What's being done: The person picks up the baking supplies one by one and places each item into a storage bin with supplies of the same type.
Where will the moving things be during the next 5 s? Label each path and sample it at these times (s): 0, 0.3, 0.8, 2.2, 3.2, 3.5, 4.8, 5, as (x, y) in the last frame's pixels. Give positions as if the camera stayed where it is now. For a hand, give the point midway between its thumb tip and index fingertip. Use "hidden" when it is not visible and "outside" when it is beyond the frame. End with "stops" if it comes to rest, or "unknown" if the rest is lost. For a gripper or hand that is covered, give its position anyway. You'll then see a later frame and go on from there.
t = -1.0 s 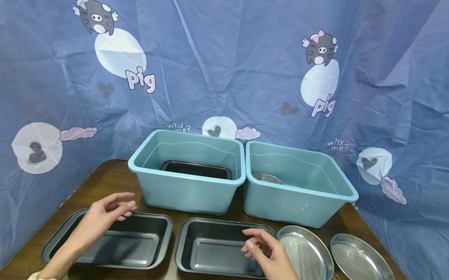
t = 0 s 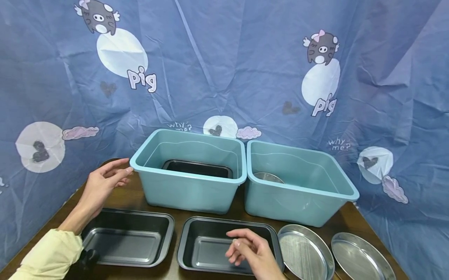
right hand: (228, 231) (227, 231) (221, 230) (189, 230) (172, 238) (169, 238) (164, 243) (165, 243)

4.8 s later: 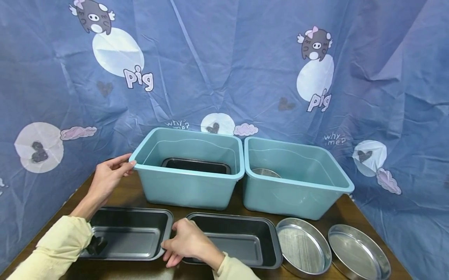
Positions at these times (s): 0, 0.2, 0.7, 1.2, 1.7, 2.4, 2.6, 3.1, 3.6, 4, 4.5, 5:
dark metal loaf pan: (116, 234) (116, 235) (118, 239) (120, 239) (123, 235) (135, 221) (139, 219) (146, 217) (155, 214) (161, 214) (170, 213) (177, 210)
right hand: (165, 239) (165, 239) (169, 228) (170, 222) (172, 218) (181, 210) (185, 208) (193, 207) (204, 206) (210, 206) (218, 206) (227, 205)

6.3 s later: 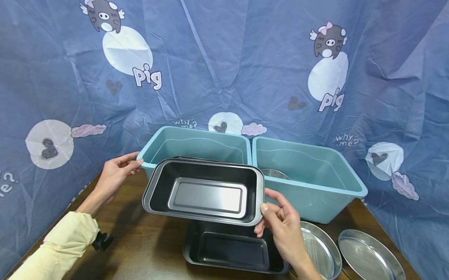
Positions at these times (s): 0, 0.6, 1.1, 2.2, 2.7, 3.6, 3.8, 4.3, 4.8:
dark metal loaf pan: (205, 192) (212, 178) (218, 166) (222, 152) (220, 150) (212, 152) (211, 155) (200, 166) (200, 166)
right hand: (257, 195) (265, 186) (267, 178) (263, 164) (259, 159) (248, 155) (245, 154) (247, 152) (252, 160)

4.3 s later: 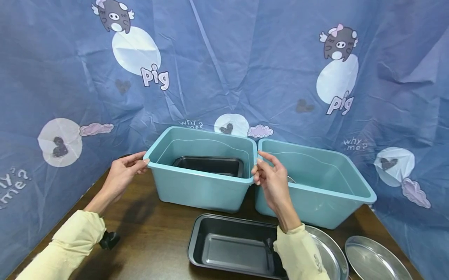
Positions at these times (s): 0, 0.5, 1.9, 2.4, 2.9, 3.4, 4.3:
right hand: (254, 154) (258, 162) (267, 192) (274, 200) (281, 208) (288, 218) (292, 236)

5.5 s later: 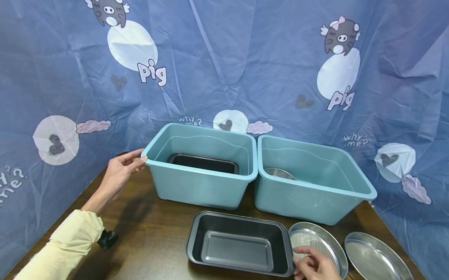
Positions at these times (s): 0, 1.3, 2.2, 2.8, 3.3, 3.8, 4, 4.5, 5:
dark metal loaf pan: (240, 243) hidden (237, 243) (240, 241) (244, 235) (249, 226) (251, 224) (252, 219) (251, 217)

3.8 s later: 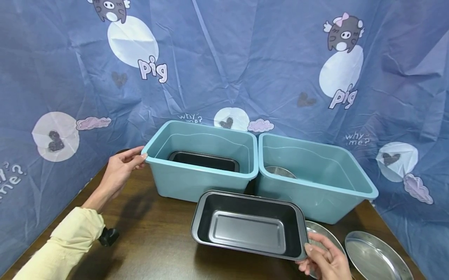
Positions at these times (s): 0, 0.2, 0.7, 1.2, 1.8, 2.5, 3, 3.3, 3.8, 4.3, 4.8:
dark metal loaf pan: (250, 225) (251, 223) (253, 217) (252, 215) (253, 212) (252, 205) (251, 199) (251, 193) (249, 183) (248, 175) (246, 168)
right hand: (298, 233) (300, 232) (303, 229) (304, 226) (306, 223) (306, 218) (305, 212) (305, 206) (301, 198) (297, 190) (293, 183)

